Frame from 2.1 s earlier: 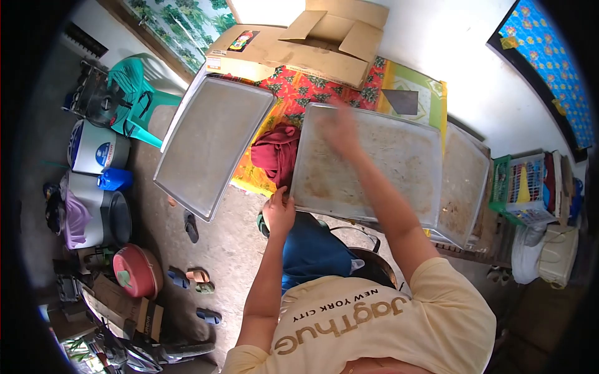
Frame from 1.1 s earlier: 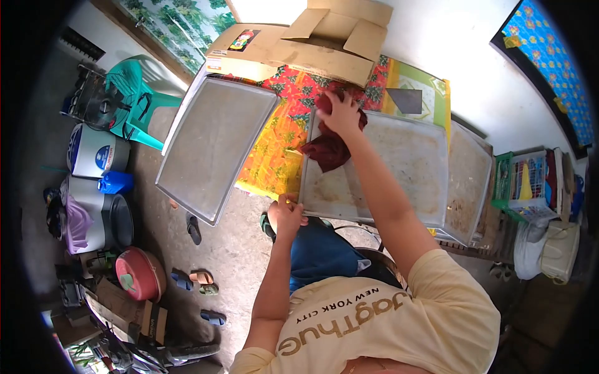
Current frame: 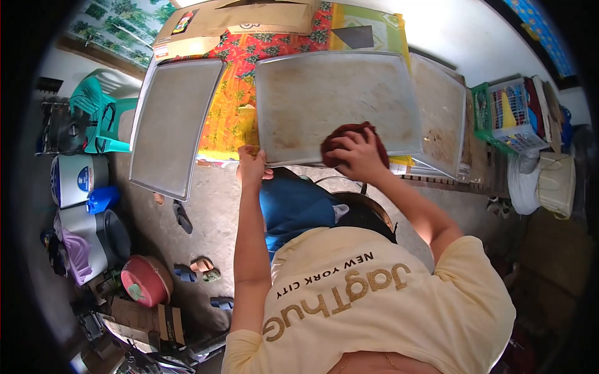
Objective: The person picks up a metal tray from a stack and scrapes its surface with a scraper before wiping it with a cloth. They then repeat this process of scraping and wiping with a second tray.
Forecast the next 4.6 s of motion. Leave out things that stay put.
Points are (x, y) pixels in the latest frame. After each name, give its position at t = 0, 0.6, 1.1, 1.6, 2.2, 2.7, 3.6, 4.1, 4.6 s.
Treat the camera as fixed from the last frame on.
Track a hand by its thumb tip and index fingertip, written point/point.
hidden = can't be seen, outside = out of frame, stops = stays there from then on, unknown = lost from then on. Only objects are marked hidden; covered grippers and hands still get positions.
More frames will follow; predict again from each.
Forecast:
dark red cloth: (351, 143) (441, 132) (319, 138) (302, 116) (301, 91) (330, 75) (409, 83) (399, 123) (439, 78)
left hand: (262, 151)/(252, 148) (255, 149)/(257, 150) (248, 145)/(256, 152) (272, 152)/(265, 145) (290, 147)/(269, 135) (295, 150)/(270, 135) (295, 149)/(269, 135) (296, 149)/(270, 135) (274, 141)/(256, 128)
right hand: (340, 165)/(332, 155) (432, 124)/(430, 111) (271, 164)/(264, 154) (254, 128)/(250, 117) (254, 87)/(251, 78) (304, 61)/(305, 50) (405, 60)/(409, 49) (389, 123)/(392, 106) (451, 63)/(461, 54)

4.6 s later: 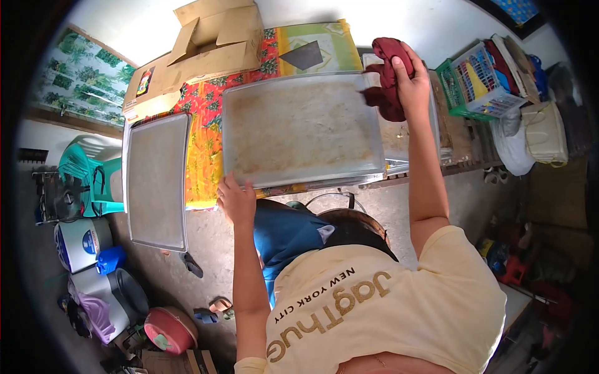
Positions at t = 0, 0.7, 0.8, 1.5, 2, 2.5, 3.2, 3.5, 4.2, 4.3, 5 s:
metal baking tray: (301, 131) (300, 130) (297, 128) (290, 123) (289, 121) (285, 125) (283, 123) (274, 115) (234, 103) (227, 101) (229, 97)
dark red cloth: (388, 77) (366, 90) (362, 86) (234, 108) (233, 122) (321, 118) (397, 109) (410, 105) (326, 34) (306, 32) (308, 25)
left hand: (249, 182)/(230, 173) (232, 183)/(221, 169) (233, 183)/(223, 170) (229, 185)/(230, 175) (269, 201)/(264, 196) (260, 202)/(255, 196) (275, 203)/(281, 184) (239, 193)/(248, 172) (190, 96)/(181, 82) (188, 94)/(182, 84) (180, 87)/(178, 79)
right hand: (394, 59)/(402, 44) (359, 100)/(361, 84) (357, 95)/(358, 78) (232, 127)/(226, 113) (231, 141)/(223, 127) (320, 131)/(313, 116) (398, 106)/(407, 93) (414, 102)/(422, 91) (314, 29)/(347, 12) (284, 34)/(316, 11) (299, 21)/outside

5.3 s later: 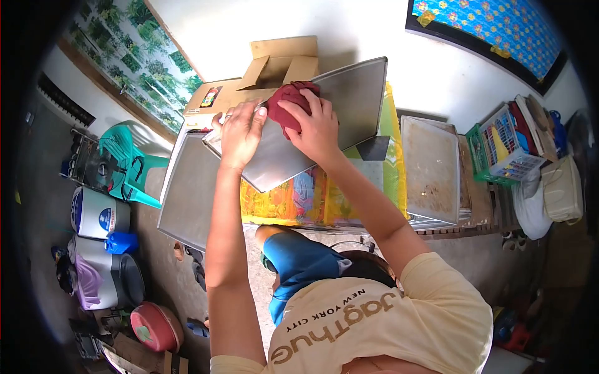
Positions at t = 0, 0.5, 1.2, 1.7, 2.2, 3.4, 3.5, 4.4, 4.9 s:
dark red cloth: (293, 105) (365, 87) (346, 140) (261, 156) (281, 183) (269, 198) (271, 198) (363, 165) (384, 88)
left hand: (264, 110)/(261, 102) (265, 111)/(259, 100) (264, 108)/(256, 97) (262, 107)/(255, 97) (257, 115)/(255, 95) (250, 113)/(260, 99) (250, 110)/(258, 98) (248, 102)/(253, 96) (258, 110)/(253, 100)
right hand: (293, 125)/(285, 103) (360, 86)/(374, 67) (353, 128)/(364, 130) (257, 174)/(251, 151) (281, 195)/(264, 184) (267, 209)/(262, 192) (266, 209)/(263, 195) (359, 157)/(366, 149) (381, 74)/(386, 66)

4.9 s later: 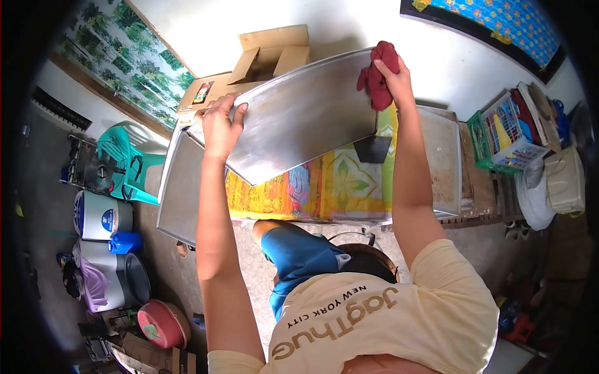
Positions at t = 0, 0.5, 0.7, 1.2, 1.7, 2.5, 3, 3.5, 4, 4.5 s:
metal baking tray: (295, 117) (299, 116) (293, 113) (268, 116) (267, 89) (232, 97) (237, 97) (218, 106) (222, 106) (224, 101)
dark red cloth: (378, 76) (379, 127) (379, 125) (363, 118) (378, 76) (339, 51) (304, 121) (293, 146) (196, 86) (230, 174)
left hand: (244, 106)/(238, 96) (250, 101)/(236, 90) (257, 100)/(237, 95) (225, 107)/(213, 112) (205, 101)/(202, 113) (177, 137)/(179, 147) (177, 137)/(179, 146) (169, 153)/(174, 165) (155, 164)/(178, 162) (169, 155)/(180, 156)
right hand: (374, 61)/(379, 52) (373, 115)/(375, 107) (373, 113)/(375, 103) (354, 112)/(355, 98) (369, 66)/(376, 50) (330, 36)/(338, 19) (307, 101)/(322, 88) (289, 127)/(313, 111) (164, 106)/(155, 78) (212, 194)/(195, 192)

